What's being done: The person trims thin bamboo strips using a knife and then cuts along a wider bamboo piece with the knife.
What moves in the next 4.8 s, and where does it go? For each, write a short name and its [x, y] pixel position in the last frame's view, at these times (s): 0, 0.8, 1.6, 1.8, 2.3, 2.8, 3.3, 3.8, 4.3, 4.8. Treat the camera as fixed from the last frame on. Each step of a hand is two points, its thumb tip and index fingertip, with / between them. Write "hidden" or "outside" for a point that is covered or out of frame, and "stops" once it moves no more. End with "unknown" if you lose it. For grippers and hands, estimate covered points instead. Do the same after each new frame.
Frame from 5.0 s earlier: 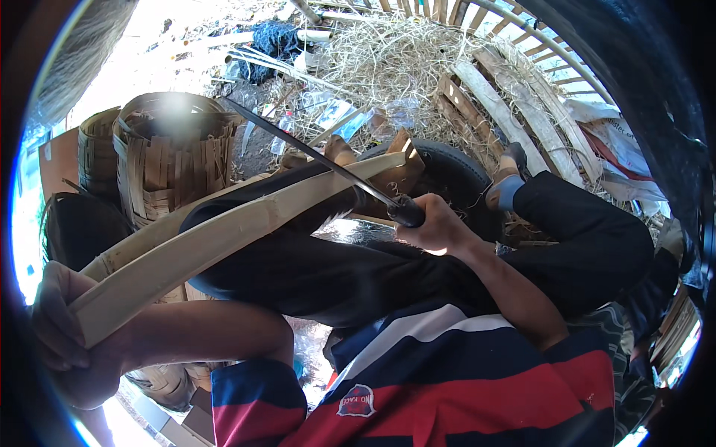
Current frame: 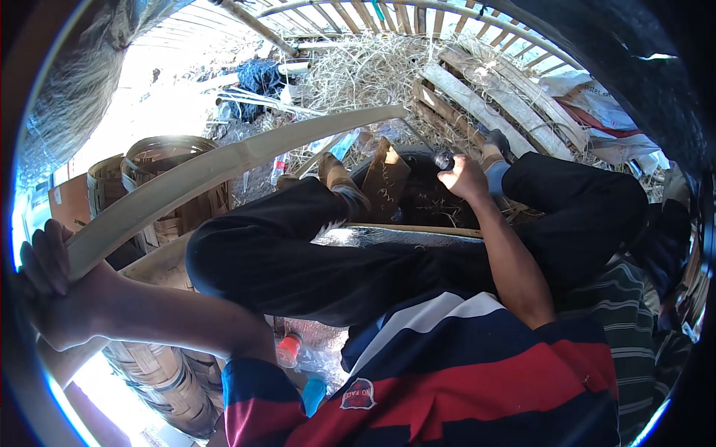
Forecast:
long flat bamboo strip: [229, 161] [227, 192] [239, 208] [238, 209] [249, 222] [255, 226] [255, 225] [260, 238] [264, 240] [257, 238]
long knife with dark handle: [425, 142] [406, 127] [394, 152] [369, 156] [362, 154] [395, 151] [378, 146] [360, 151] [364, 158] [355, 154]
right hand: [442, 174]/[453, 167] [430, 176]/[440, 169] [419, 196]/[427, 189] [402, 201]/[409, 193] [405, 198]/[409, 195] [424, 192]/[433, 185] [417, 191]/[420, 189] [412, 187]/[413, 180] [415, 192]/[414, 184] [412, 193]/[412, 184]

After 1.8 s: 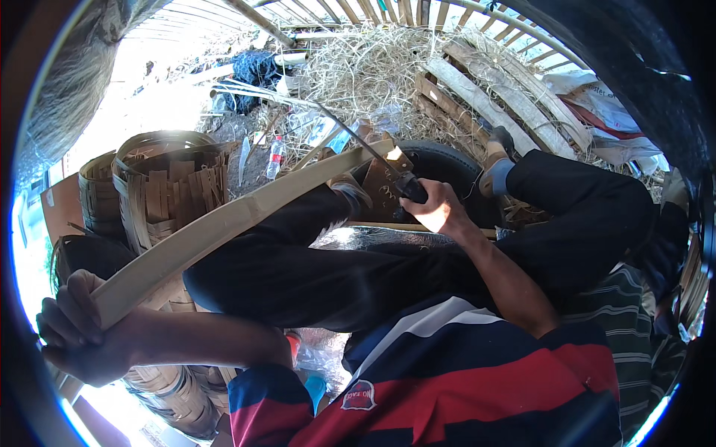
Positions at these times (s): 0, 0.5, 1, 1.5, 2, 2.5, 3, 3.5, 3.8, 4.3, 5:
long flat bamboo strip: [235, 217] [247, 229] [254, 233] [254, 232] [260, 245] [264, 247] [256, 245] [248, 236] [243, 234] [251, 248] [246, 235]
long knife with dark handle: [371, 153] [364, 152] [398, 147] [380, 142] [361, 147] [366, 155] [356, 151] [388, 143] [415, 150] [364, 146] [330, 166]
right hand: [407, 201]/[413, 192] [409, 197]/[413, 194] [427, 190]/[436, 183] [420, 190]/[423, 187] [415, 186]/[416, 178] [419, 191]/[418, 182] [416, 192]/[415, 182] [437, 185]/[437, 176] [451, 189]/[450, 181] [416, 190]/[414, 179] [389, 204]/[387, 192]

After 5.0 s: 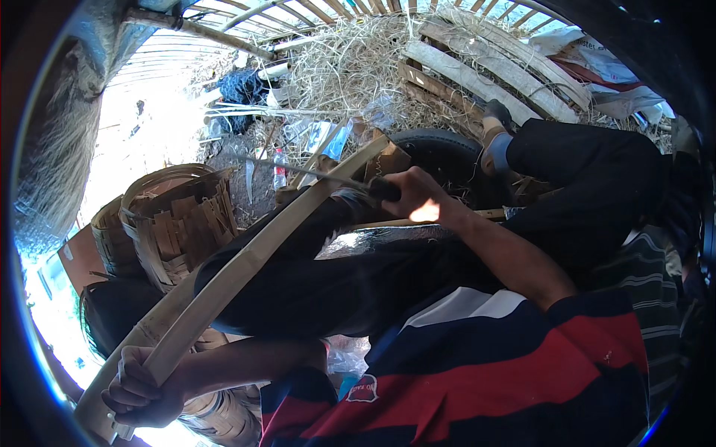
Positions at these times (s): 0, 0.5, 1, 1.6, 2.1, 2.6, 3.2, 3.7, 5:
long knife with dark handle: [322, 175] [347, 155] [372, 140] [362, 145] [375, 141] [386, 140] [375, 134] [359, 136] [367, 135]
left hand: [111, 404]/[133, 404] [108, 407]/[128, 403] [109, 402]/[123, 399] [111, 404]/[134, 402] [117, 408]/[137, 405] [113, 401]/[132, 399] [123, 418]/[142, 411] [139, 446]/[148, 423] [132, 425]/[151, 415]
right hand: [388, 203]/[384, 190] [395, 188]/[399, 178] [413, 180]/[418, 173] [403, 181]/[407, 173] [410, 178]/[414, 170] [419, 176]/[422, 170] [409, 177]/[412, 171] [401, 180]/[403, 173] [407, 175]/[410, 169]

